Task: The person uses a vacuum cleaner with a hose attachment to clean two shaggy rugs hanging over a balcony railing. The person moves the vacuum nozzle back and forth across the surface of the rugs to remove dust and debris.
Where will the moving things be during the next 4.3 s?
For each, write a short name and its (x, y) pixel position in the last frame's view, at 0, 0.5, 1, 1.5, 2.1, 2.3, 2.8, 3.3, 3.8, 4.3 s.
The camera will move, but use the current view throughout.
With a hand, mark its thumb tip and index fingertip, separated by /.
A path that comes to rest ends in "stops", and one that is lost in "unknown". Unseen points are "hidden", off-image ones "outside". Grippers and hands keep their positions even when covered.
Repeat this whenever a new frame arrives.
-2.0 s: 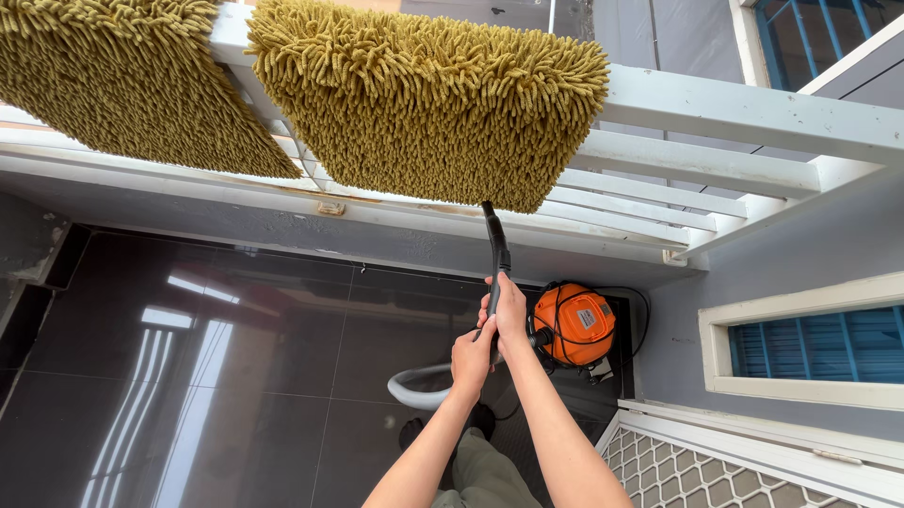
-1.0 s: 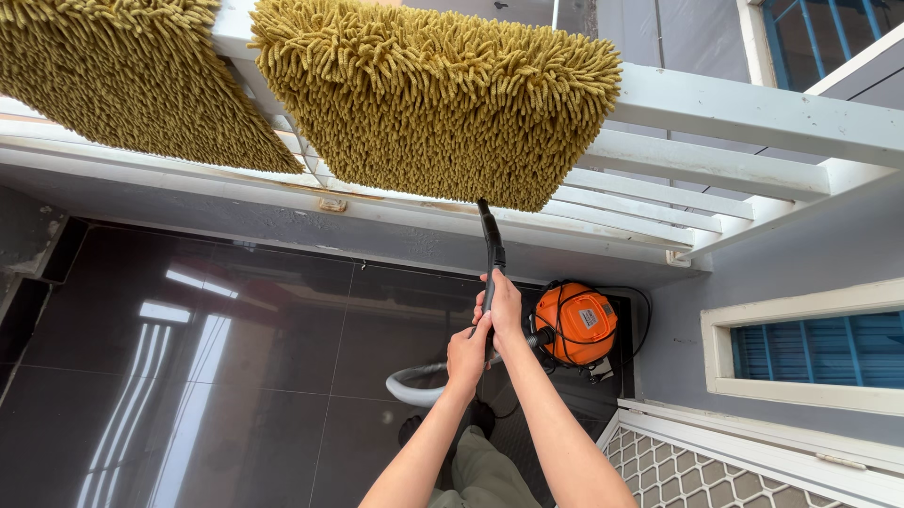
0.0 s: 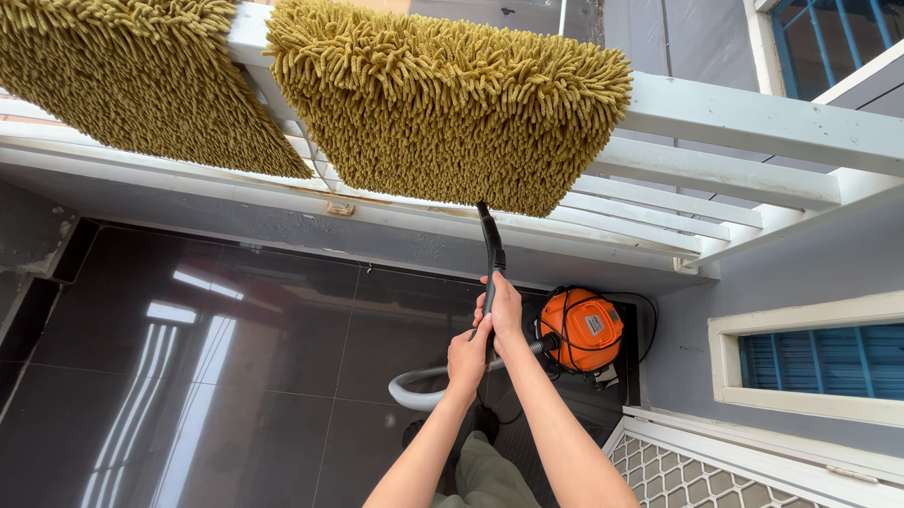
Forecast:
black vacuum wand with grey hose: (496, 262) (502, 261) (488, 265) (490, 259) (460, 261) (463, 260) (469, 257) (471, 253) (450, 257) (436, 249)
left hand: (489, 316)/(494, 347) (491, 326)/(492, 355) (479, 326)/(481, 354) (480, 321)/(479, 350) (451, 313)/(456, 347) (454, 315)/(457, 349) (467, 318)/(475, 349) (472, 309)/(482, 342) (451, 316)/(463, 347) (433, 306)/(447, 338)
right hand: (498, 273)/(482, 282) (503, 276)/(483, 278) (489, 281)/(473, 286) (491, 274)/(473, 277) (463, 271)/(448, 278) (464, 271)/(449, 277) (472, 271)/(457, 278) (476, 264)/(461, 273) (454, 269)/(440, 278) (437, 257)/(424, 264)

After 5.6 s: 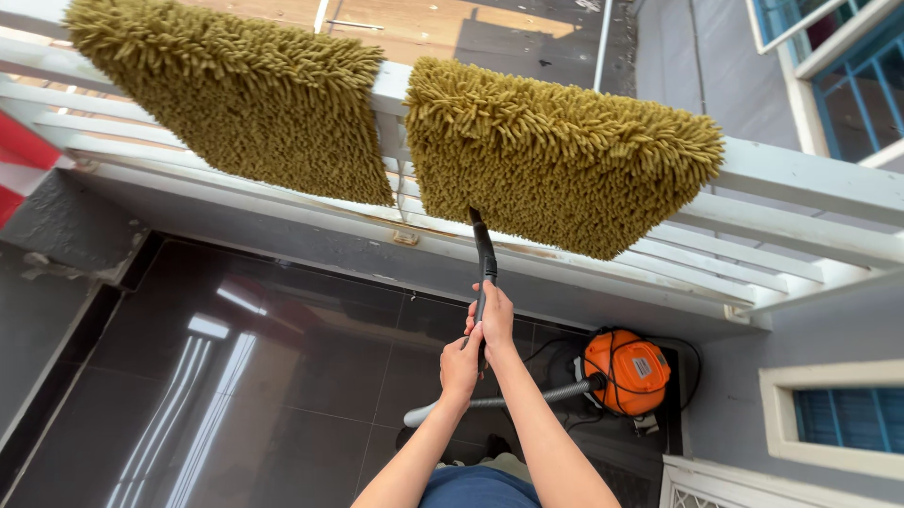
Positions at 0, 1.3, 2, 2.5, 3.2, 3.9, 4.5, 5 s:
black vacuum wand with grey hose: (487, 272) (499, 275) (438, 263) (496, 276) (436, 263) (471, 269) (445, 265) (518, 281)
left hand: (480, 325)/(485, 356) (478, 327)/(474, 361) (427, 314)/(431, 345) (473, 322)/(469, 355) (423, 310)/(431, 339) (451, 315)/(449, 348) (435, 311)/(436, 342) (493, 326)/(485, 358)
right hand: (488, 282)/(475, 288) (496, 286)/(481, 289) (439, 272)/(425, 278) (494, 285)/(479, 289) (434, 271)/(424, 276) (470, 279)/(457, 284) (445, 274)/(434, 278) (514, 291)/(500, 292)

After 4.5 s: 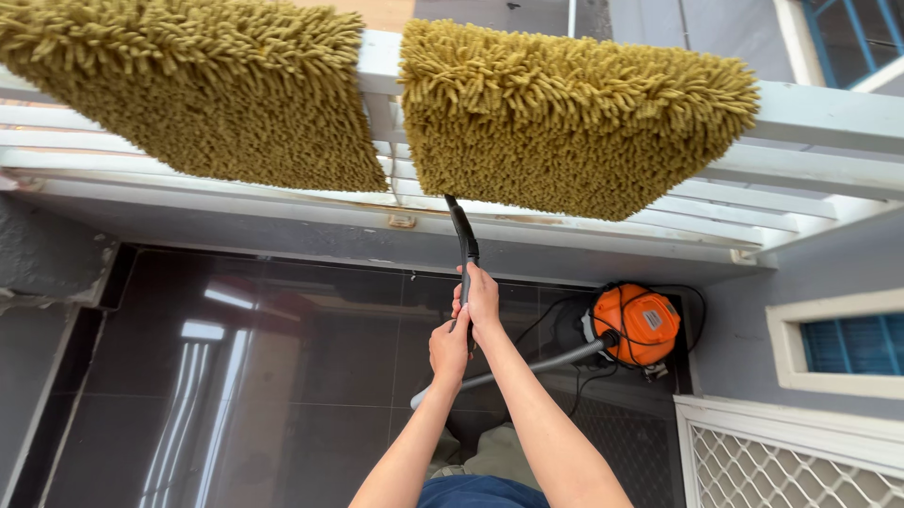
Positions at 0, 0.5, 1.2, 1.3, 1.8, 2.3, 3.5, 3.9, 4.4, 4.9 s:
black vacuum wand with grey hose: (470, 255) (551, 263) (550, 259) (577, 264) (583, 262) (560, 262) (580, 255) (597, 262) (646, 270) (581, 263)
left hand: (467, 306)/(472, 338) (532, 314)/(525, 349) (539, 314)/(536, 347) (562, 317)/(558, 349) (567, 315)/(563, 348) (551, 317)/(552, 348) (579, 309)/(578, 340) (598, 316)/(594, 344) (634, 318)/(620, 354) (575, 313)/(572, 347)
right hand: (471, 265)/(458, 270) (548, 275)/(531, 276) (550, 272)/(532, 276) (576, 274)/(558, 278) (581, 273)/(562, 276) (560, 274)/(542, 278) (585, 267)/(566, 270) (604, 274)/(583, 278) (645, 281)/(625, 282) (583, 273)/(566, 278)

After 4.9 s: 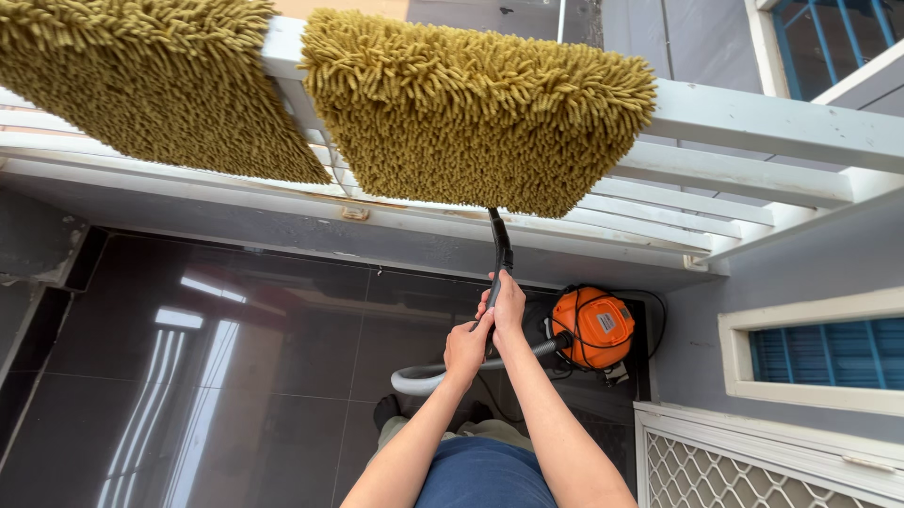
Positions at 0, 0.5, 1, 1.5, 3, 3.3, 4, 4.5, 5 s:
black vacuum wand with grey hose: (503, 261) (444, 249) (374, 249) (419, 260) (396, 265) (344, 260) (364, 262) (366, 262) (355, 261)
left hand: (491, 310)/(487, 345) (433, 303)/(434, 337) (367, 304)/(374, 339) (403, 317)/(402, 350) (375, 324)/(377, 358) (328, 320)/(336, 352) (343, 322)/(345, 356) (342, 320)/(344, 355) (332, 322)/(336, 356)
right hand: (504, 272)/(490, 276) (446, 261)/(433, 266) (380, 262)/(368, 268) (419, 274)/(406, 277) (393, 279)/(383, 278) (342, 275)/(334, 275) (360, 275)/(352, 273) (362, 273)/(353, 272) (352, 273)/(342, 272)

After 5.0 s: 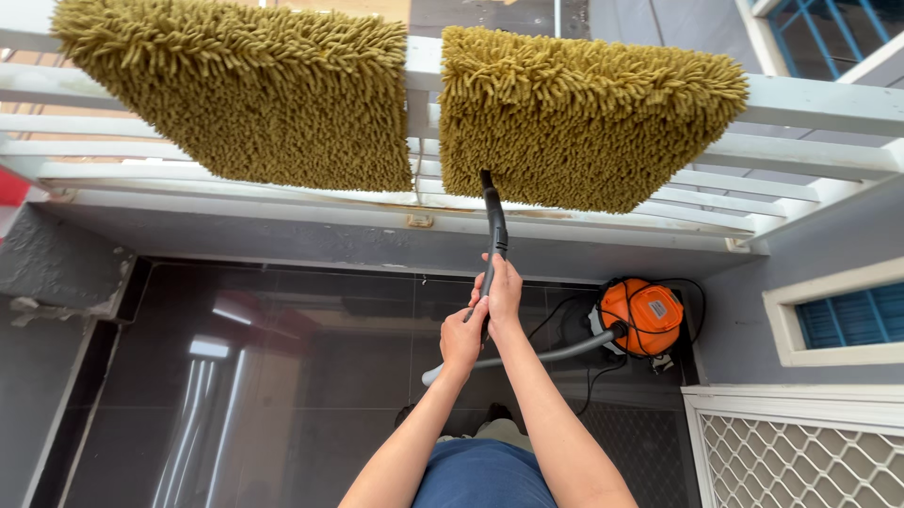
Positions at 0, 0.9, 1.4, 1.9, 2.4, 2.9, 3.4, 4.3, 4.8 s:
black vacuum wand with grey hose: (497, 244) (529, 247) (494, 247) (520, 251) (508, 245) (499, 237) (537, 242) (527, 235) (508, 228)
left hand: (484, 299)/(485, 331) (510, 301)/(508, 334) (479, 302)/(485, 331) (526, 342)/(526, 330) (515, 328)/(512, 326) (509, 322)/(503, 321) (535, 325)/(528, 326) (528, 322)/(521, 323) (512, 315)/(505, 316)
right hand: (498, 255)/(482, 256) (528, 259)/(511, 258) (486, 259)/(478, 258) (502, 267)/(504, 271) (486, 263)/(493, 267) (479, 257)/(486, 261) (513, 257)/(518, 261) (505, 253)/(510, 257) (485, 247)/(492, 251)

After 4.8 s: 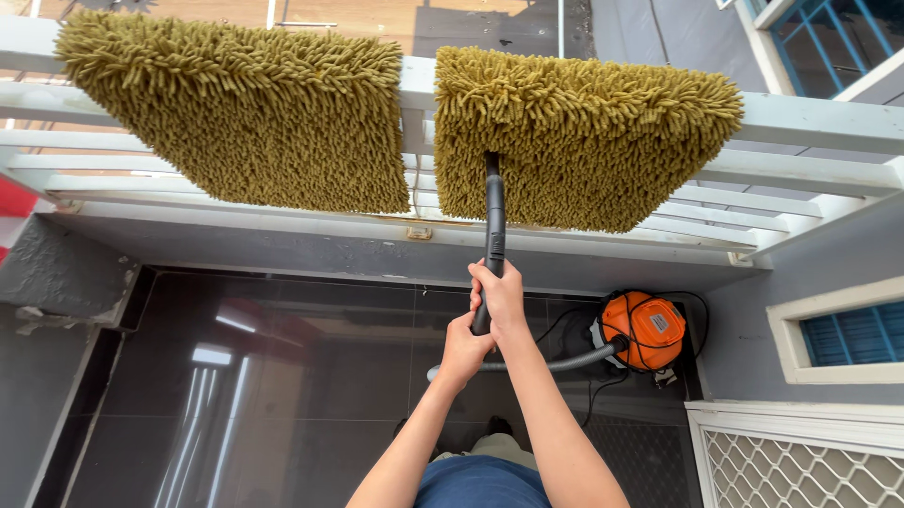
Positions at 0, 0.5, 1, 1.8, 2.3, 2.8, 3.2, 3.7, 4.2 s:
black vacuum wand with grey hose: (494, 246) (500, 246) (517, 241) (552, 245) (474, 236) (542, 238) (506, 232) (529, 232) (530, 232)
left hand: (498, 333)/(492, 333) (504, 334)/(497, 335) (515, 332)/(510, 332) (545, 339)/(536, 340) (488, 326)/(481, 331) (537, 334)/(528, 334) (518, 326)/(510, 326) (536, 328)/(526, 332) (538, 329)/(528, 331)
right hand: (471, 265)/(479, 268) (477, 264)/(484, 270) (493, 261)/(499, 265) (527, 266)/(532, 270) (451, 263)/(459, 267) (515, 261)/(522, 265) (483, 260)/(490, 263) (507, 259)/(513, 263) (508, 260)/(516, 262)

